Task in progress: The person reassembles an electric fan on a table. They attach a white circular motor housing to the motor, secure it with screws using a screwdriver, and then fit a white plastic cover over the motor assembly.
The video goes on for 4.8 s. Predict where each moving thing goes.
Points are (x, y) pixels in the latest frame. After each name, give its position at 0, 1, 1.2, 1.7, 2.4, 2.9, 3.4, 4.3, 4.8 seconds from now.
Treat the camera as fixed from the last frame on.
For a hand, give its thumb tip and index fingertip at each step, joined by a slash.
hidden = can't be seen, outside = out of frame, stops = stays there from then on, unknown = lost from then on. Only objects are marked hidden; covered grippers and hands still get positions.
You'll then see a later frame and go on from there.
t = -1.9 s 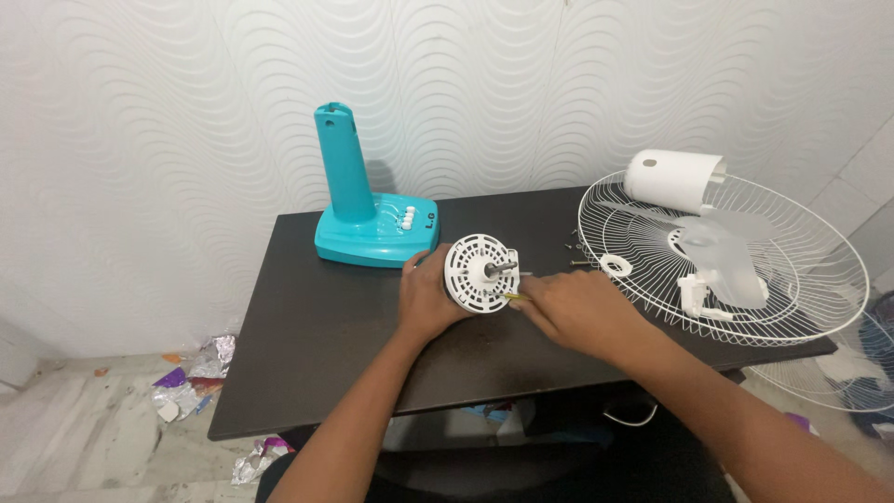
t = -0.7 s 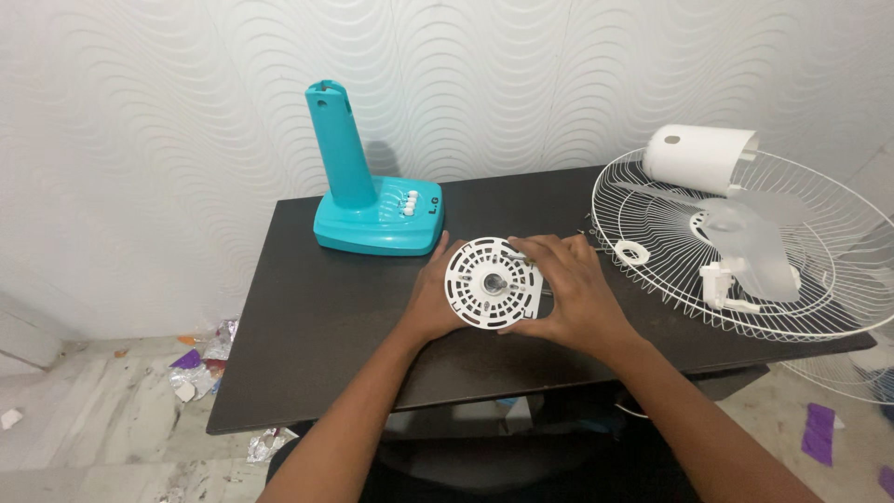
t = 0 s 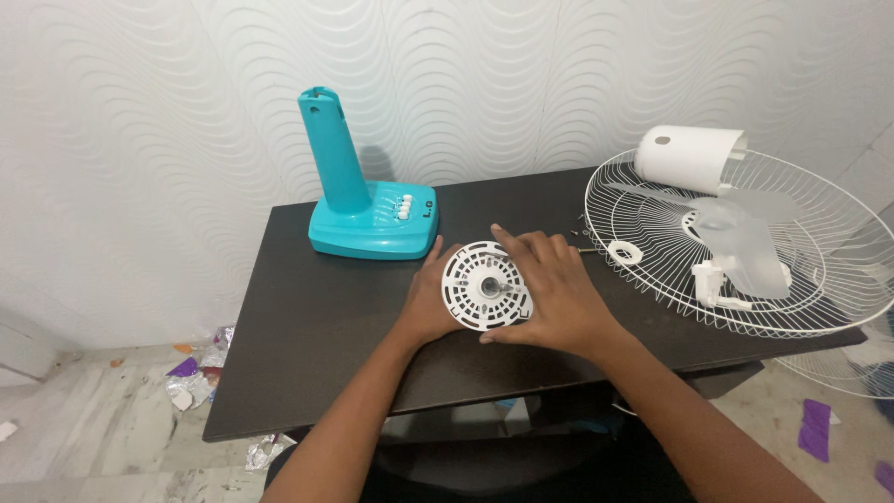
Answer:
fan motor with white circular housing: (486, 286) (483, 283) (486, 279) (465, 257) (467, 257) (468, 257) (461, 257) (458, 267) (458, 267)
yellow-handled screwdriver: hidden hidden (526, 257) (543, 282) (552, 290) (552, 290) (552, 290) (552, 290) hidden
small metal screw: hidden hidden hidden hidden hidden hidden hidden (489, 245) (481, 267)
left hand: (494, 311)/(482, 262) (494, 310)/(482, 255) (494, 309)/(478, 249) (483, 292)/(451, 237) (485, 292)/(451, 234) (483, 293)/(452, 238) (480, 285)/(449, 239) (477, 281)/(443, 232) (477, 279)/(446, 232)
right hand: (482, 345)/(496, 231) (476, 340)/(496, 238) (505, 296)/(521, 224) (543, 293)/(553, 277) (587, 228)/(584, 222) (554, 253)/(559, 241) (546, 253)/(554, 247) (495, 252)/(486, 238) (489, 270)/(486, 259)

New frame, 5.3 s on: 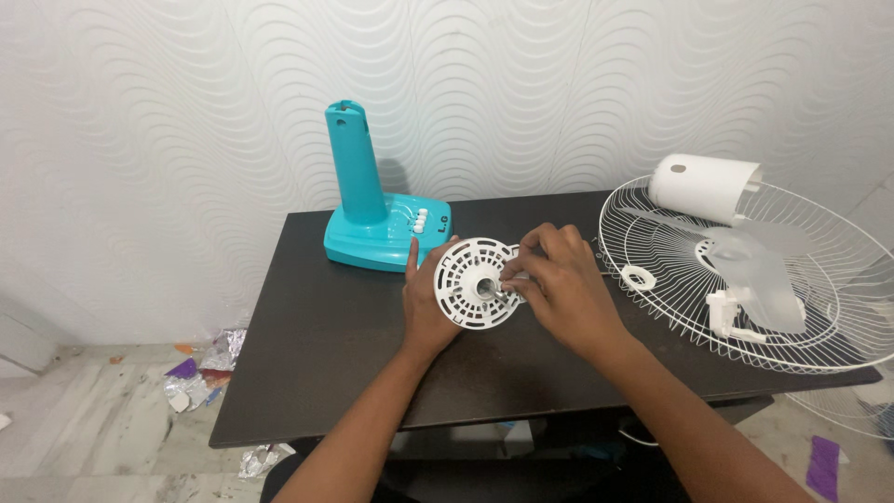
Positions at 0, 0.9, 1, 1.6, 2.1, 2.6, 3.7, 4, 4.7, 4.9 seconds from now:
fan motor with white circular housing: (476, 284) (471, 279) (471, 276) (471, 276) (469, 275) (469, 263) (483, 273) stops
yellow-handled screwdriver: hidden hidden hidden hidden hidden (560, 312) (538, 265) (536, 264) (531, 272) (538, 269)
left hand: (495, 295)/(467, 247) (491, 295)/(459, 250) (490, 292)/(456, 249) (490, 292)/(456, 250) (489, 290)/(456, 251) (489, 286)/(446, 243) (498, 306)/(467, 258) stops
right hand: (507, 287)/(508, 276) (499, 276)/(504, 267) (503, 278)/(500, 268) (505, 278)/(500, 267) (501, 283)/(496, 265) (572, 324)/(578, 313) (559, 272)/(538, 254) (561, 272)/(536, 252) (535, 273)/(546, 264) (541, 277)/(546, 254)

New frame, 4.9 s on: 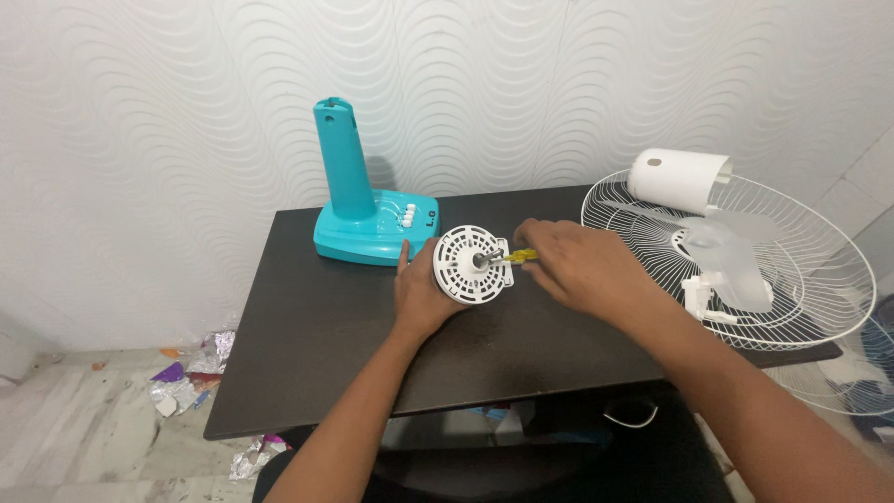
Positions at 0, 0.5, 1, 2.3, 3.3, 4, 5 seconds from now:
fan motor with white circular housing: (471, 264) (471, 265) (470, 264) (470, 266) (472, 267) (481, 282) (484, 283)
yellow-handled screwdriver: (522, 256) (521, 256) (518, 255) (520, 255) (514, 259) (520, 282) (534, 289)
left hand: (483, 295)/(452, 249) (484, 293)/(450, 247) (484, 293)/(451, 249) (483, 295)/(450, 250) (485, 296)/(452, 249) (487, 303)/(468, 255) (488, 298)/(470, 254)
right hand: (526, 264)/(530, 242) (523, 262)/(534, 245) (519, 260)/(539, 247) (519, 260)/(535, 247) (517, 268)/(532, 260) (522, 281)/(541, 278) (534, 294)/(539, 301)

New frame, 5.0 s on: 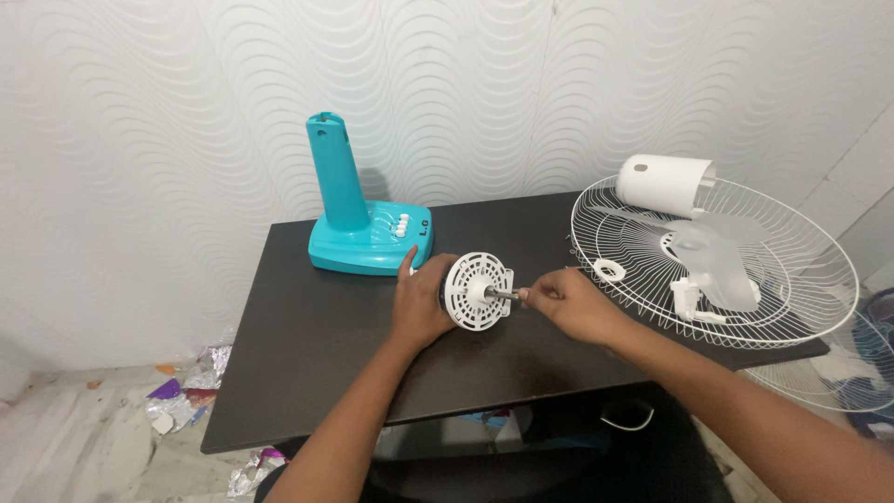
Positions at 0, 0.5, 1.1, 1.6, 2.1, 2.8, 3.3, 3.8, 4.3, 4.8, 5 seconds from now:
yellow-handled screwdriver: (522, 295) (519, 291) (540, 298) (529, 316) (501, 302) (502, 304) (540, 301) (551, 312) stops
right hand: (523, 300)/(528, 307) (541, 308)/(530, 287) (530, 302)/(528, 294) (528, 327)/(523, 310) (511, 318)/(503, 300) (505, 314)/(501, 304) (539, 311)/(544, 299) (567, 237)/(571, 230) (558, 229)/(557, 230) (526, 276)/(528, 263) (519, 275)/(524, 264)

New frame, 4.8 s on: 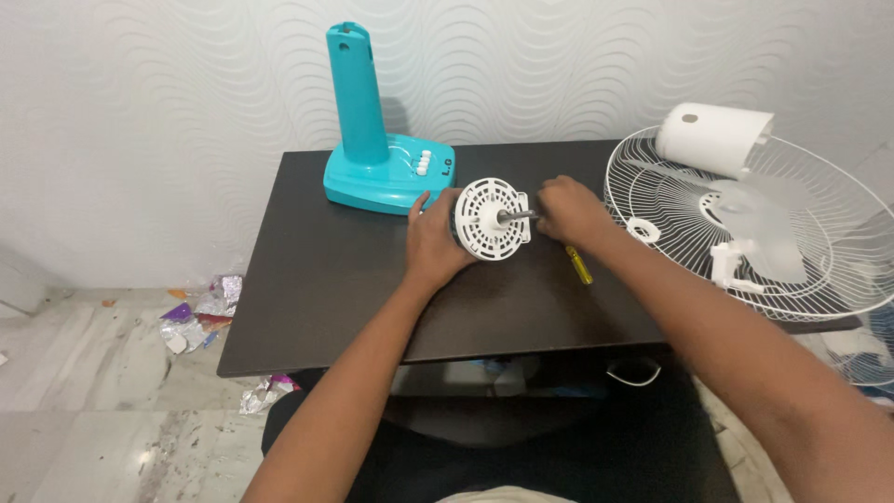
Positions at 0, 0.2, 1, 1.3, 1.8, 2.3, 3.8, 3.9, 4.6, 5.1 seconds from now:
fan motor with white circular housing: (489, 219) (488, 221) (471, 223) (481, 239) (486, 242) (492, 243) stops
yellow-handled screwdriver: (577, 261) (577, 261) (577, 261) hidden hidden hidden (554, 232) (553, 230) (548, 229) (541, 225)
small metal screw: hidden hidden (526, 212) (502, 224) (499, 228) (507, 227) hidden hidden hidden hidden
left hand: (496, 246)/(468, 196) (493, 248)/(468, 198) (486, 244)/(461, 198) (497, 253)/(479, 205) (498, 253)/(483, 205) (499, 256)/(487, 204) (490, 250)/(480, 202) stops
right hand: (543, 225)/(547, 210) (536, 223)/(542, 212) (533, 218)/(530, 208) (507, 230)/(506, 220) (504, 231)/(506, 221) (507, 226)/(515, 217) (575, 249)/(569, 222) (570, 250)/(564, 222) (554, 240)/(569, 232) (547, 238)/(558, 223)

